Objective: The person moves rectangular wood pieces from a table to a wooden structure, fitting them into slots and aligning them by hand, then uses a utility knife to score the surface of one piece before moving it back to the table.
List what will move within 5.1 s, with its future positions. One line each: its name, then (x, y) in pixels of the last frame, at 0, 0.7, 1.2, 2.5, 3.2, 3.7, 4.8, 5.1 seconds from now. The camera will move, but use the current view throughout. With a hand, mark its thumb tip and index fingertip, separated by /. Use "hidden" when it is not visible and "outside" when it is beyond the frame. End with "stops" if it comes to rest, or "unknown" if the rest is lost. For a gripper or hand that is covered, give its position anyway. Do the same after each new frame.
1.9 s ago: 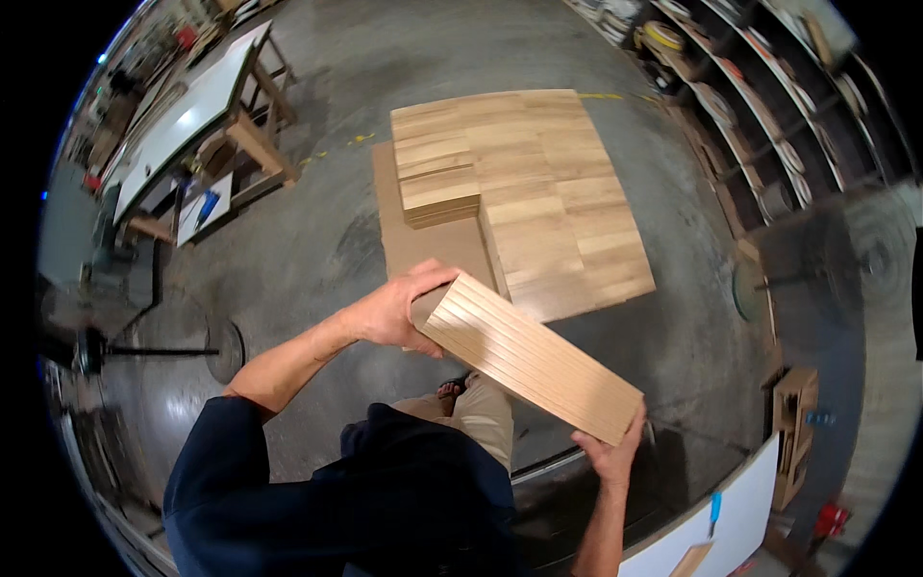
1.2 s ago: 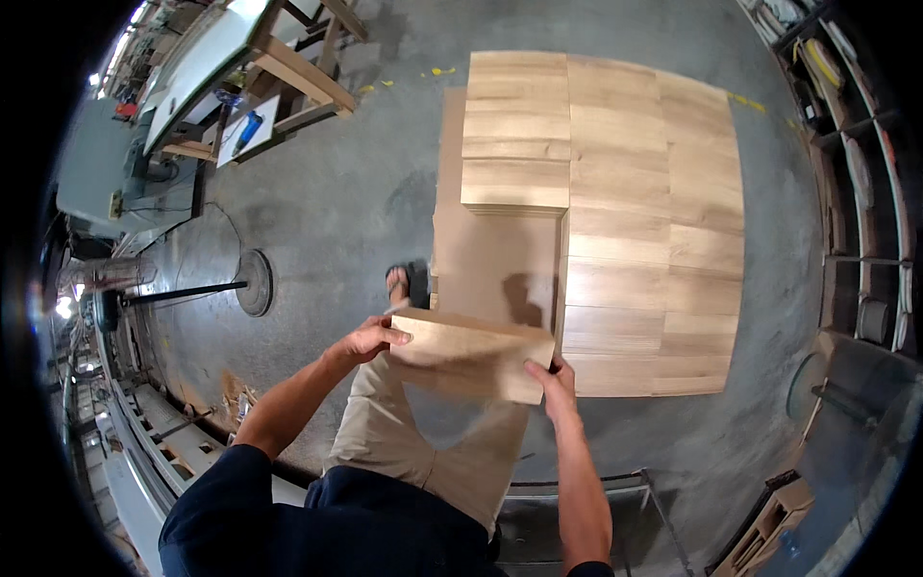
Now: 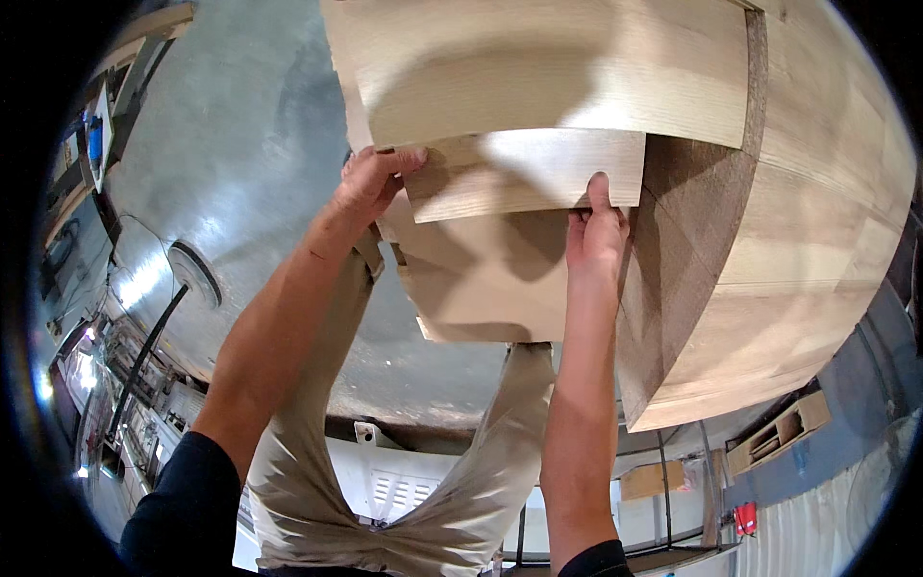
stack of light wood boards: (525, 173) (550, 170) stops
light wood board: hidden (547, 161) (525, 208) (555, 63) (551, 54) (551, 54) hidden hidden
light wood board: hidden hidden hidden (540, 174) (544, 160) (502, 252) (562, 51) (558, 51)
left hand: (422, 153)/(422, 148) (461, 146)/(460, 138) (423, 243)/(431, 215) (358, 62)/(365, 48) (466, 168)/(457, 171) (382, 282)/(382, 247) (387, 90)/(376, 63) (394, 86)/(386, 59)
right hand: (600, 177)/(607, 189) (625, 176)/(631, 182) (610, 220)/(602, 213) (649, 153)/(635, 146) (616, 183)/(614, 192) (585, 285)/(579, 288) (681, 128)/(660, 162) (680, 126)/(661, 163)

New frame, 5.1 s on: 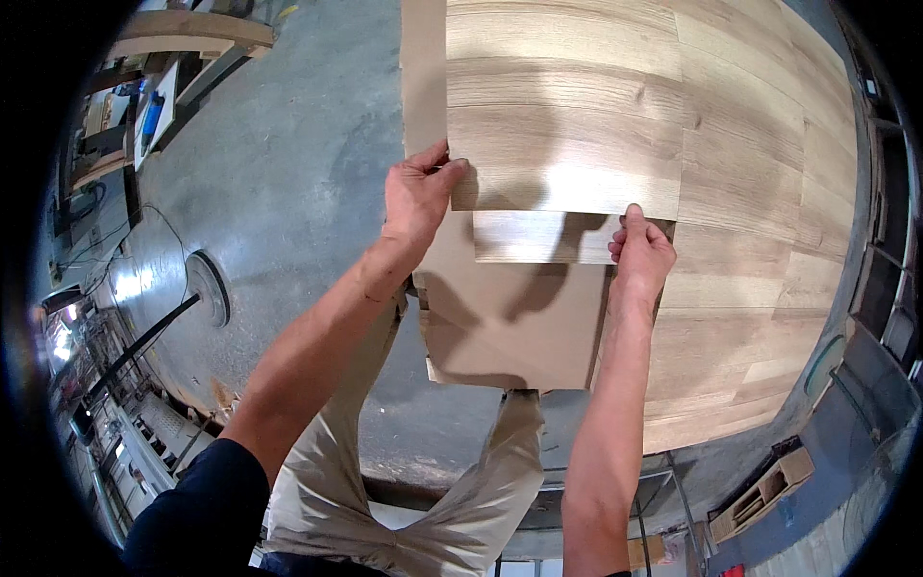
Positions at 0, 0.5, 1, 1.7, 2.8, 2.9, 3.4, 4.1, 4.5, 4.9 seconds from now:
light wood board: (565, 163) (590, 196) (590, 196) (590, 196) hidden hidden hidden hidden hidden hidden
left hand: (465, 166)/(458, 146) (421, 302)/(421, 305) (324, 366)/(317, 365) (509, 563)/(504, 560) outside outside outside outside outside outside
right hand: (635, 206)/(622, 230) (541, 449)/(526, 454) (397, 501)/(397, 495) outside outside outside outside outside outside outside

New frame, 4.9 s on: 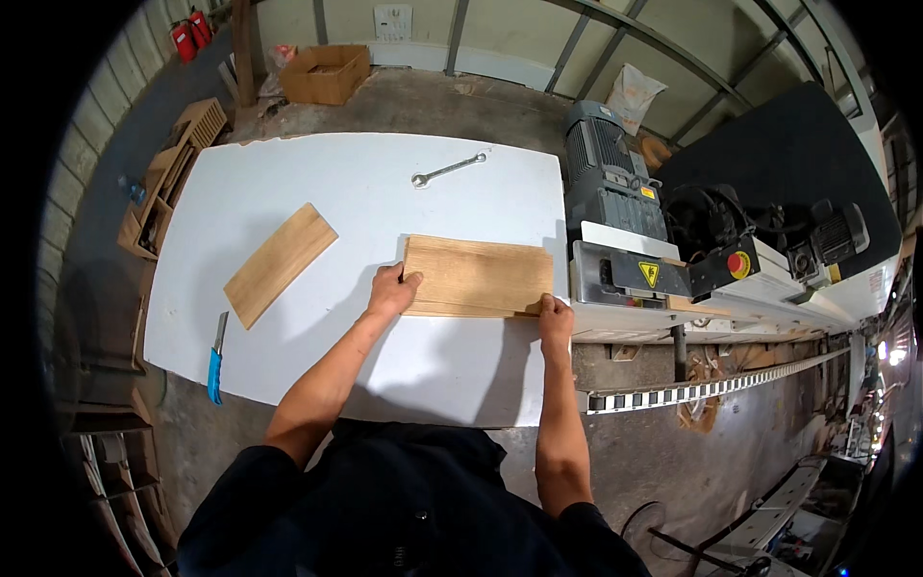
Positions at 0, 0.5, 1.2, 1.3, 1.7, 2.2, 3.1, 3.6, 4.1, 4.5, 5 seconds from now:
stack of light wood boards: (476, 280) (456, 298) (440, 300) stops
light wood board: (477, 274) (453, 301) (443, 300) (443, 300) (443, 300) hidden hidden hidden hidden hidden hidden
light wood board: hidden (655, 296) (655, 296) (617, 271) (550, 294) (468, 305) (454, 300) stops
light wood board: hidden hidden hidden hidden hidden hidden hidden hidden (670, 299) (641, 280) (575, 297)
left hand: (419, 278)/(413, 278) (387, 301)/(377, 286) (496, 321)/(490, 286) (494, 320)/(487, 287) (496, 316)/(494, 300) (401, 297)/(404, 284) (394, 300)/(392, 297) (396, 299)/(394, 297) (388, 301)/(391, 293) (388, 301)/(392, 296) (434, 329)/(434, 311)
right hand: (545, 298)/(542, 304) (524, 324)/(520, 327) (565, 293)/(553, 297) (579, 280)/(562, 282) (514, 328)/(503, 329) (530, 337)/(517, 344) (526, 320)/(524, 318) (526, 321)/(522, 320) (601, 297)/(580, 303) (616, 289)/(602, 304) (543, 329)/(543, 327)

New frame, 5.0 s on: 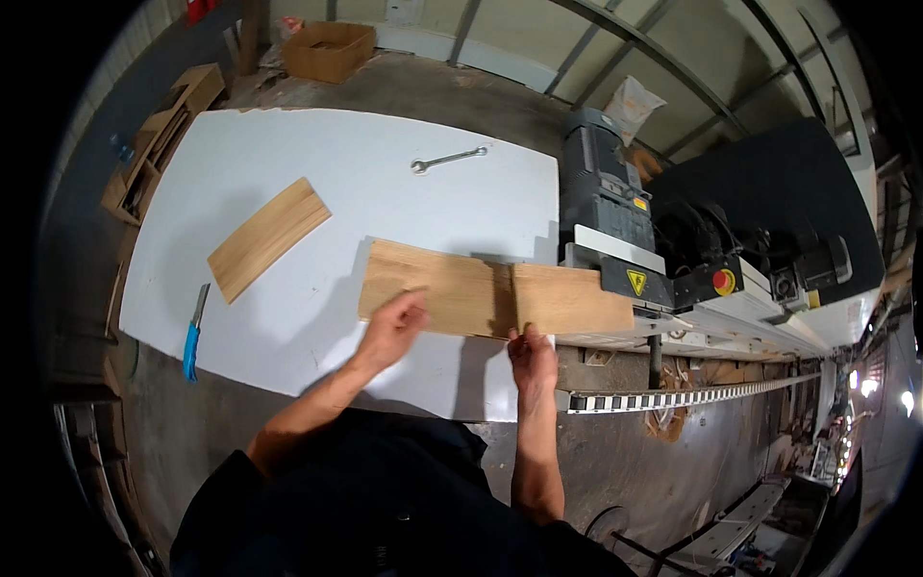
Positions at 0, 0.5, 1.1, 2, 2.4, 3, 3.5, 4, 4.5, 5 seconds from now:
stack of light wood boards: (437, 290) (437, 290) (450, 292) (448, 300) (448, 302) (444, 304) (447, 305) (400, 400) outside outside
light wood board: (573, 300) (461, 296) (450, 291) hidden hidden hidden hidden hidden hidden hidden
left hand: (430, 317)/(431, 299) (403, 291)/(407, 280) (399, 273)/(392, 275) (384, 306)/(368, 257) (392, 310)/(371, 254) (375, 322)/(362, 266) (378, 336)/(365, 280) (381, 411)/(339, 364) (406, 576)/(378, 573) outside
right hand: (536, 328)/(536, 326) (531, 332)/(518, 337) (519, 299)/(515, 308) (510, 334)/(535, 298) (505, 336)/(535, 300) (501, 343)/(531, 301) (507, 350)/(534, 305) (505, 361)/(509, 311) (378, 508)/(341, 487) outside/(366, 574)

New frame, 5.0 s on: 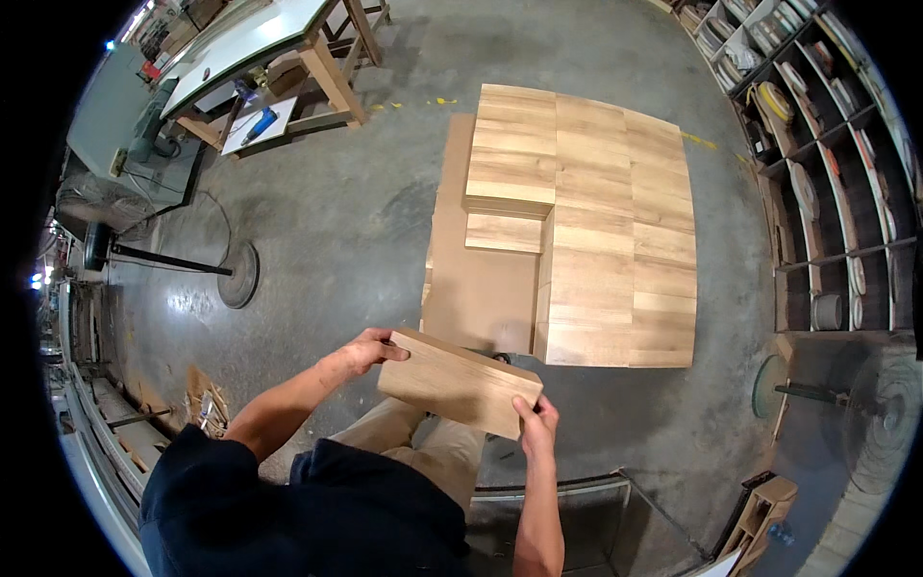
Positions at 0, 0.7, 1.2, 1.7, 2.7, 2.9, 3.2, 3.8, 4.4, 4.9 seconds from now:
stack of light wood boards: (459, 382) (484, 266) (486, 248) (502, 245) (512, 238) stops
left hand: (407, 355)/(410, 341) (445, 242)/(445, 241) (451, 227)/(449, 233) (468, 223)/(467, 226) (481, 225)/(477, 225) (485, 229)/(478, 230) (487, 232)/(479, 230) (452, 206)/(461, 213) (448, 244)/(451, 252) (408, 269)/(407, 276)
right hand: (515, 400)/(522, 386) (520, 261)/(523, 262) (530, 254)/(542, 264) (543, 250)/(540, 255) (528, 240)/(520, 245) (531, 243)/(522, 245) (533, 244)/(522, 246) (520, 232)/(511, 241) (516, 270)/(505, 278) (329, 479)/(326, 476)

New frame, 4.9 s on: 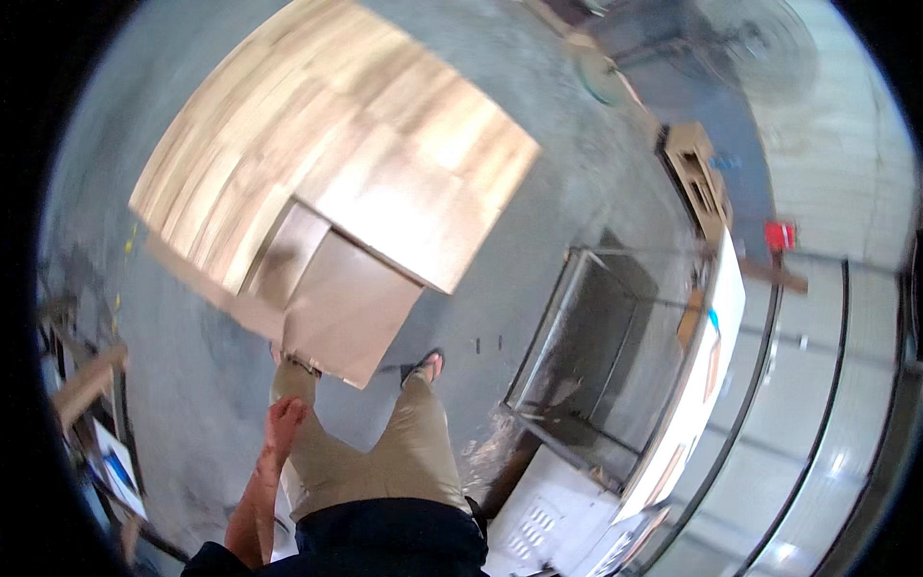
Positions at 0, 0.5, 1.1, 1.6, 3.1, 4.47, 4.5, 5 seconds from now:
light wood board: hidden (642, 528) (642, 528) (649, 499) (652, 459) hidden hidden hidden
light wood board: hidden hidden hidden hidden (640, 528) (648, 458) stops
left hand: (300, 404)/(306, 404) (443, 385)/(443, 390) (567, 390)/(561, 396) (661, 430)/(656, 427) (658, 428)/(671, 431) stops
right hand: (479, 524)/(475, 524) (463, 527)/(453, 521) (506, 531)/(499, 510) (648, 509)/(644, 498) (622, 488)/(623, 495) stops

